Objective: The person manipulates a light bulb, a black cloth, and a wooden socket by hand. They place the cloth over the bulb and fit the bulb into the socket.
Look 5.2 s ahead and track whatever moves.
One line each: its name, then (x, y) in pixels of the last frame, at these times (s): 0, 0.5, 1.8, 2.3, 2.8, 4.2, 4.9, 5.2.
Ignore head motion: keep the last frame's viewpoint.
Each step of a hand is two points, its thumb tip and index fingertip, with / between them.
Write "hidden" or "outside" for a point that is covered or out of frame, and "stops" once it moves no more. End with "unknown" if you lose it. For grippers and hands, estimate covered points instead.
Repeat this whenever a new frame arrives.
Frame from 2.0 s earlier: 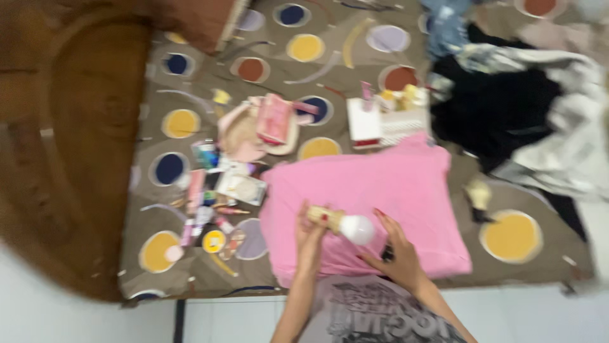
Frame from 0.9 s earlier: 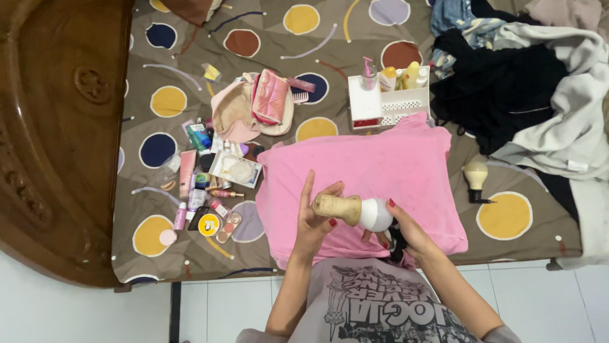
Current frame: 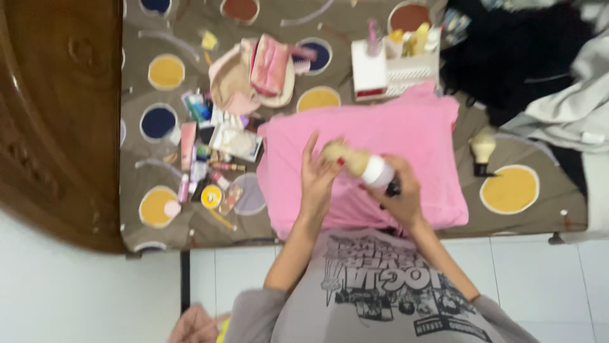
white light bulb: (378, 172) (410, 186) (371, 173) (370, 185) (347, 170) (384, 180) (378, 186) (386, 188)
beige bulb socket: (346, 157) (410, 145) (343, 148) (339, 166) (313, 155) (358, 155) (350, 169) (361, 166)
black striped sock (cloth): (393, 187) (411, 217) (390, 194) (388, 216) (400, 154) (405, 159) stops
left hand: (340, 164)/(318, 135) (324, 147)/(326, 122) (309, 152)/(309, 133) (333, 168)/(312, 138) (305, 155)/(292, 140) (334, 162)/(324, 137) (347, 171)/(319, 144) (353, 176)/(330, 143)
right hand: (364, 187)/(385, 162) (423, 193)/(402, 176) (365, 192)/(385, 163) (388, 174)/(362, 187) (373, 176)/(378, 156) (387, 195)/(398, 169) (387, 198)/(393, 174) (378, 206)/(397, 179)

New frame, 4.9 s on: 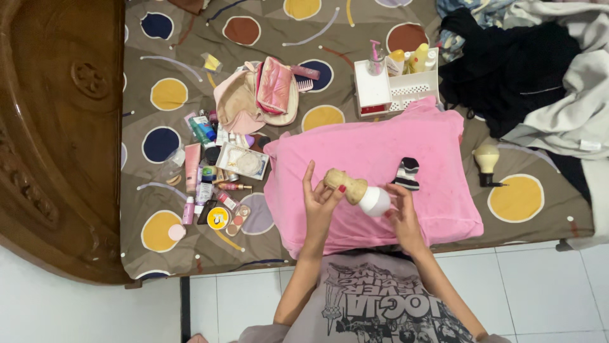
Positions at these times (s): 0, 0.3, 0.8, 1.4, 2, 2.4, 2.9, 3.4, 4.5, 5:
white light bulb: (375, 201) (383, 204) (392, 222) (377, 205) (385, 210) (379, 213) (374, 214) (382, 226) (388, 211) (384, 217)
beige bulb socket: (345, 186) (357, 183) (366, 199) (346, 189) (360, 188) (349, 193) (352, 191) (359, 199) (363, 186) (356, 194)
left hand: (343, 189)/(313, 162) (349, 193)/(324, 161) (361, 204)/(341, 159) (339, 188)/(321, 167) (353, 205)/(323, 167) (346, 198)/(320, 166) (344, 205)/(312, 168) (354, 203)/(331, 160) (330, 189)/(328, 161) (354, 206)/(331, 161)
right hand: (385, 213)/(389, 188) (376, 222)/(393, 194) (409, 219)/(389, 208) (371, 226)/(389, 201) (387, 223)/(392, 196) (386, 219)/(382, 196) (367, 229)/(381, 202) (397, 235)/(377, 210) (382, 227)/(398, 195) (402, 217)/(382, 202)

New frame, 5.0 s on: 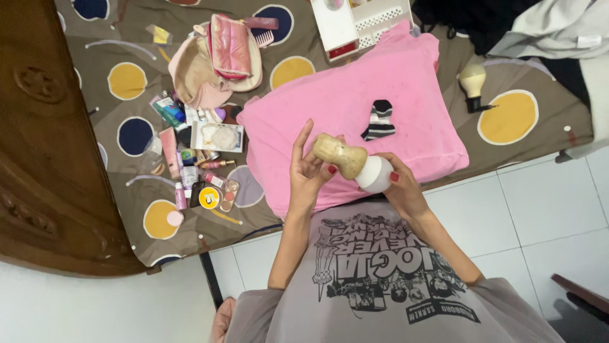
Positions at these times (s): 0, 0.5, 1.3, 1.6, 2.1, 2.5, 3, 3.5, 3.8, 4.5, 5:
white light bulb: (375, 174) (358, 160) (381, 175) (363, 159) (364, 162) (371, 165) (348, 167) (373, 167) (373, 170) (361, 165) (374, 167)
beige bulb socket: (340, 155) (319, 148) (348, 152) (331, 144) (340, 151) (348, 161) (324, 149) (355, 129) (345, 141) (323, 147) (342, 147)
left hand: (339, 169)/(309, 123) (320, 154)/(295, 131) (341, 167)/(316, 119) (336, 153)/(295, 119) (353, 168)/(310, 123) (361, 177)/(352, 141) (337, 155)/(321, 128) (287, 142)/(302, 137) (316, 152)/(303, 123) (323, 155)/(290, 119) (340, 152)/(314, 123)
right hand: (392, 172)/(373, 158) (356, 185)/(381, 144) (400, 170)/(375, 154) (371, 183)/(378, 137) (352, 179)/(366, 146) (360, 182)/(370, 148) (341, 186)/(356, 150) (387, 170)/(378, 147) (390, 171)/(376, 154) (399, 162)/(370, 146) (363, 186)/(379, 157)

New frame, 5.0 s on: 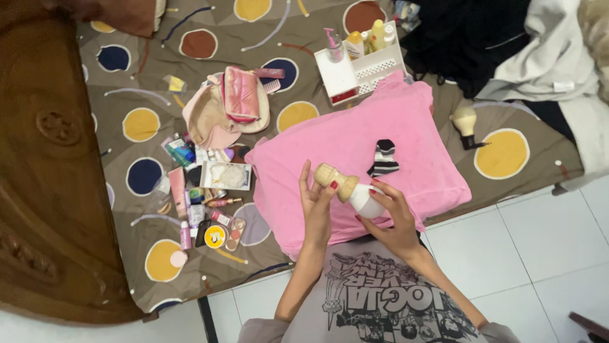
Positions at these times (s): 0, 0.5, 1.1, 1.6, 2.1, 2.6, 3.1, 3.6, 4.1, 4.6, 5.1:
white light bulb: (367, 200) (408, 206) (362, 200) (317, 210) (336, 201) (344, 200) (335, 211) (323, 214) (349, 201) (344, 214) (339, 210)
beige bulb socket: (336, 182) (379, 185) (323, 193) (282, 212) (300, 197) (317, 194) (297, 208) (293, 206) (322, 180) (304, 203) (298, 207)
left hand: (335, 187)/(308, 161) (344, 191)/(334, 157) (325, 204)/(293, 168) (277, 215)/(250, 201) (276, 214)/(259, 196) (295, 227)/(264, 199) (300, 216)/(259, 192) (297, 214)/(261, 196) (263, 209)/(264, 193) (297, 215)/(274, 187) (295, 210)/(272, 190)
right hand: (359, 218)/(371, 190) (420, 212)/(405, 186) (380, 193)/(354, 189) (325, 235)/(324, 192) (340, 219)/(336, 186) (357, 201)/(332, 196) (342, 228)/(328, 196) (326, 232)/(326, 202) (362, 204)/(346, 184) (359, 211)/(346, 204) (361, 194)/(342, 193)

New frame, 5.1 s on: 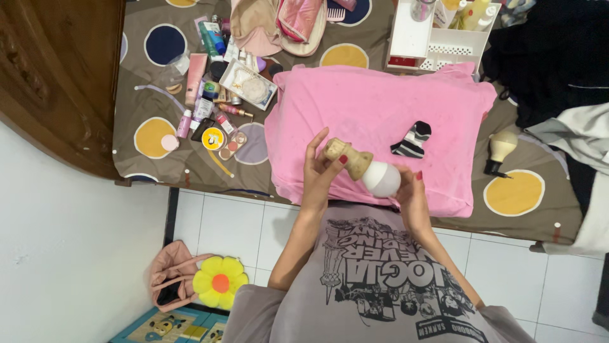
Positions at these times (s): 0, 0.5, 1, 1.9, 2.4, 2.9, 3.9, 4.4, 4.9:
white light bulb: (382, 179) (373, 174) (389, 188) (379, 181) (400, 182) (403, 178) (400, 176) (401, 172) (402, 182)
beige bulb socket: (348, 158) (341, 160) (361, 165) (349, 161) (372, 162) (373, 154) (395, 138) (394, 135) (391, 146)
left hand: (345, 159)/(327, 129) (340, 163)/(317, 135) (351, 180)/(331, 137) (349, 169)/(318, 139) (360, 173)/(340, 130) (364, 161)/(335, 123) outside/(294, 316) (312, 337)/(311, 333) (367, 160)/(359, 117)
right hand: (418, 174)/(390, 165) (367, 191)/(383, 167) (407, 183)/(387, 172) (370, 201)/(388, 162) (415, 184)/(389, 166) (375, 203)/(433, 157) (405, 182)/(409, 168) (407, 179)/(410, 164) (412, 189)/(408, 167)

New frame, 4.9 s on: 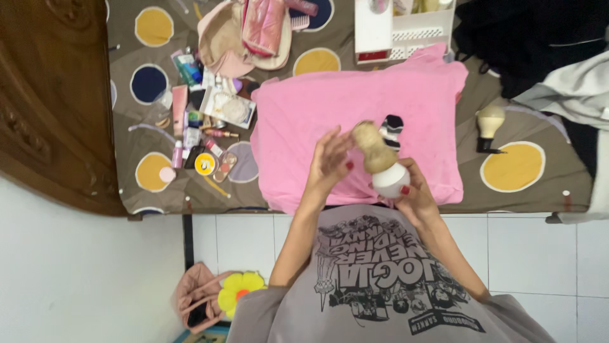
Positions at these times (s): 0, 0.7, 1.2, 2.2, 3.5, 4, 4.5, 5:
white light bulb: (391, 180) (375, 169) (388, 171) (373, 171) (369, 166) (386, 163) (385, 157) (381, 156)
beige bulb socket: (374, 147) (341, 147) (359, 149) (341, 151) (339, 143) (348, 143) (343, 140) (340, 138)
left hand: (350, 166)/(335, 125) (336, 155)/(313, 128) (332, 161)/(323, 130) (336, 160)/(316, 135) (335, 158)/(306, 126) (342, 149)/(309, 108) (334, 145)/(302, 110) (330, 140)/(303, 114)
right hand: (400, 186)/(396, 163) (371, 198)/(404, 153) (393, 185)/(395, 154) (366, 191)/(384, 161) (357, 184)/(377, 154) (399, 163)/(383, 151) (387, 165)/(382, 143) (376, 175)/(383, 138)

